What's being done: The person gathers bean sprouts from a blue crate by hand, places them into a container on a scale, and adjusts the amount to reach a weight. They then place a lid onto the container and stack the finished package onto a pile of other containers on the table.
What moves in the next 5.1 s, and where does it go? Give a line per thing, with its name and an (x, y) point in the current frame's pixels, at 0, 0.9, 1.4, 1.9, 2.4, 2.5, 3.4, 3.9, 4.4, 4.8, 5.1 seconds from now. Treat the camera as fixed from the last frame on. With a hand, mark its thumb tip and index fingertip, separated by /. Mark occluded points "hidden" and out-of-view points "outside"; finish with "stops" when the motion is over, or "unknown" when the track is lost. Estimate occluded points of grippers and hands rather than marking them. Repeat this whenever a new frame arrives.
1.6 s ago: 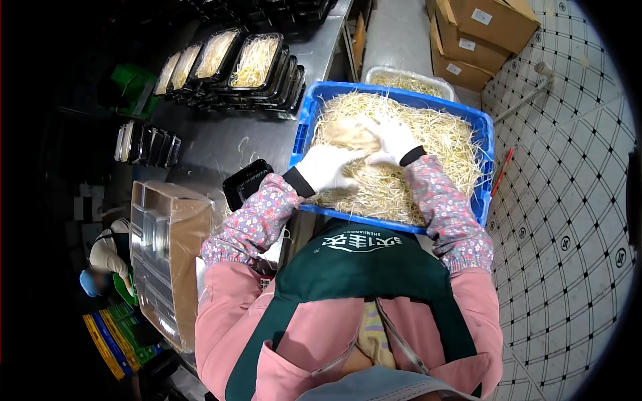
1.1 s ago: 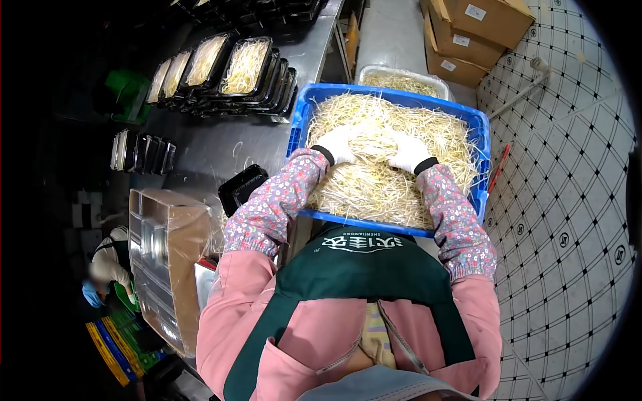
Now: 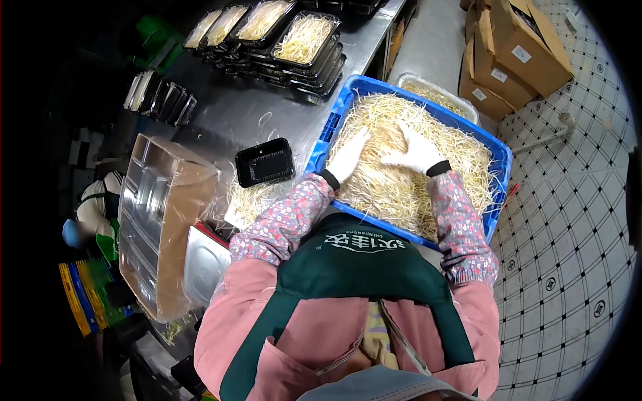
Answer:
black plastic tray: (265, 162) (265, 162) (260, 168) (225, 196) (157, 263) (164, 279) (183, 274) (177, 282) (180, 286) (179, 279) (182, 271)
bunch of bean sprouts: (381, 150) (389, 150) (408, 133) (369, 127) (182, 249) (179, 272) (188, 264) (183, 275) (184, 280) (183, 274) (185, 266)
left hand: (364, 143)/(365, 129) (241, 174)/(232, 177) (235, 173)/(232, 175) (207, 199)/(201, 197) (179, 252)/(158, 249) (180, 271)/(169, 266) (188, 272)/(180, 265) (179, 286)/(167, 281) (178, 286)/(170, 283) (188, 279)/(176, 275) (194, 263)/(183, 255)
right hand: (383, 162)/(404, 122) (388, 174)/(408, 128) (414, 156)/(423, 114) (391, 139)/(387, 87) (184, 242)/(176, 236) (181, 264)/(173, 261) (201, 252)/(190, 243) (184, 205)/(186, 202) (185, 263)/(168, 251) (176, 262)/(170, 257) (183, 275)/(174, 257)

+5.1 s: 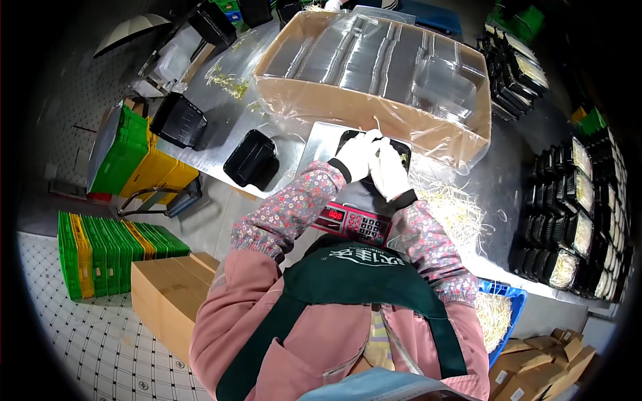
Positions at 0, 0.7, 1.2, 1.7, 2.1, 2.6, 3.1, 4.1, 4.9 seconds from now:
black plastic tray: (375, 156) (349, 172) (363, 163) (371, 162) (369, 156) (364, 164) (364, 164) (364, 164) (446, 230)
bunch of bean sprouts: (377, 155) (351, 172) (363, 163) (373, 163) (371, 154) (364, 164) (364, 164) (363, 165) (447, 232)
clear plastic lid: hidden hidden hidden hidden hidden (438, 88) (360, 112) (364, 162) (443, 226)
left hand: (376, 160)/(383, 142) (331, 174)/(330, 150) (335, 146)/(327, 130) (362, 138)/(364, 130) (371, 163)/(374, 147) (325, 134)/(328, 120) (319, 112)/(320, 95) (334, 145)/(335, 139) (421, 197)/(422, 191)
right hand: (367, 153)/(384, 134) (400, 134)/(403, 135) (391, 154)/(386, 141) (417, 152)/(418, 138) (367, 161)/(381, 140) (446, 94)/(451, 95) (383, 145)/(371, 130) (399, 143)/(398, 148) (467, 240)/(473, 227)

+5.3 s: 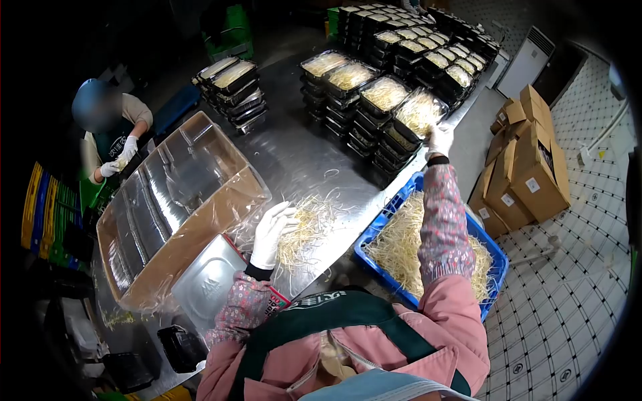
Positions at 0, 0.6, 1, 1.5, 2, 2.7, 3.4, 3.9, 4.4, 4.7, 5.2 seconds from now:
black plastic tray: (419, 116) (412, 120) (412, 120) (412, 120) (412, 120) (412, 120) (418, 110) (437, 93) (442, 84) stops
bunch of bean sprouts: (419, 114) (409, 114) (409, 114) (409, 114) (409, 114) (409, 114) (419, 104) (438, 90) (442, 83) stops
clear plastic lid: (419, 113) (412, 118) (412, 118) (412, 118) (412, 118) (412, 118) (418, 109) (437, 92) (442, 83) stops
double stack of packed sprout trays: (391, 128) (391, 128) (391, 128) (391, 128) (391, 128) (389, 127) (396, 116) (415, 101) (419, 93) (421, 94) (426, 93)
left hand: (284, 218)/(286, 204) (391, 107)/(393, 89) (390, 99)/(388, 86) (386, 91)/(387, 81) (322, 129)/(316, 141) (333, 117)/(349, 129) (361, 120)/(370, 134) (388, 109)/(389, 116) (395, 103)/(391, 110) (400, 108)/(386, 117) (368, 137)/(371, 136)
right hand: (432, 121)/(435, 124) (409, 116)/(418, 103) (401, 107)/(409, 96) (402, 106)/(411, 95) (406, 159)/(423, 153) (398, 166)/(390, 170) (403, 160)/(401, 161) (425, 138)/(420, 143) (434, 124)/(429, 131) (428, 125)/(425, 140) (402, 72)/(406, 60)

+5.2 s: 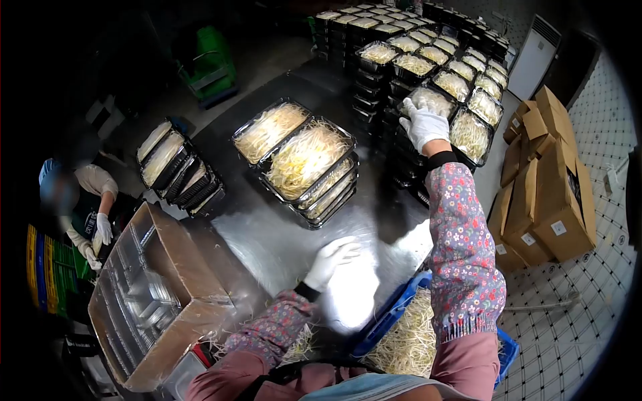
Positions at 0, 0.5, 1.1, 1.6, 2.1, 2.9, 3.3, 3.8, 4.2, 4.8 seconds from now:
double stack of packed sprout trays: (439, 145) (442, 147) (429, 156) stops
double stack of packed sprout trays: (296, 158) (296, 158) (299, 158) (307, 148) (352, 112) (357, 112) stops
left hand: (347, 247)/(354, 239) (262, 234)/(261, 224) (255, 180)/(277, 178) (272, 171)/(287, 173) (324, 133)/(314, 134) (322, 164)/(329, 165) (167, 305)/(177, 287) outside outside outside
right hand: (402, 121)/(408, 99) (406, 125)/(409, 96) (306, 238)/(332, 227) (317, 216)/(334, 200) (360, 171)/(375, 171) (352, 186)/(354, 184) (290, 337)/(283, 316) (307, 373)/(300, 362) (309, 363)/(306, 355) (306, 364)/(306, 358)

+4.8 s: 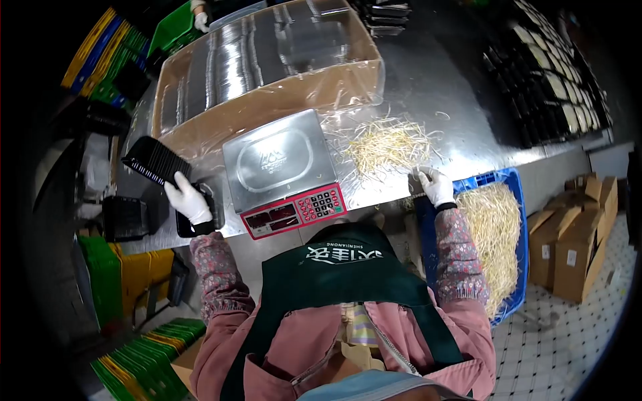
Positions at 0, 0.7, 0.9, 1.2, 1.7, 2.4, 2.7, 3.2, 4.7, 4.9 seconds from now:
black plastic tray: (157, 162) (399, 125) stops
left hand: (178, 173)/(173, 175) (424, 173)/(440, 146) (461, 228)/(491, 203) (463, 233)/(492, 214) (493, 221)/(516, 207) (475, 299)/(502, 289) (488, 289)/(511, 271) (479, 300)/(509, 286) (505, 263)/(521, 269) (478, 289)/(499, 289)
right hand: (420, 174)/(421, 170) (474, 270)/(497, 265) (466, 256)/(505, 240) (471, 239)/(486, 224) (504, 247)/(526, 231) (475, 310)/(506, 288) (476, 310)/(506, 292) (483, 308)/(494, 299) (494, 280)/(516, 272) (468, 298)/(488, 286)

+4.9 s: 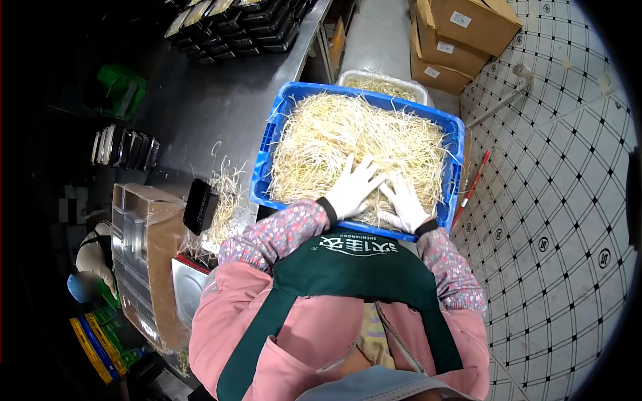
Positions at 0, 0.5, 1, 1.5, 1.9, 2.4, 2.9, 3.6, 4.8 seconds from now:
left hand: (368, 202)/(385, 174) (342, 174)/(337, 166) (324, 186)/(325, 183) (317, 198)/(317, 192) (328, 183)/(334, 177) (321, 179)/(327, 173) (325, 181)/(344, 137) (338, 176)/(332, 160) (322, 157)/(320, 146)
right hand: (381, 213)/(381, 182) (356, 157)/(364, 138) (366, 178)/(360, 164) (371, 144)/(383, 112) (343, 175)/(349, 159) (339, 152)/(343, 127) (364, 182)/(356, 127) (377, 159)/(354, 137) (369, 152)/(363, 141)

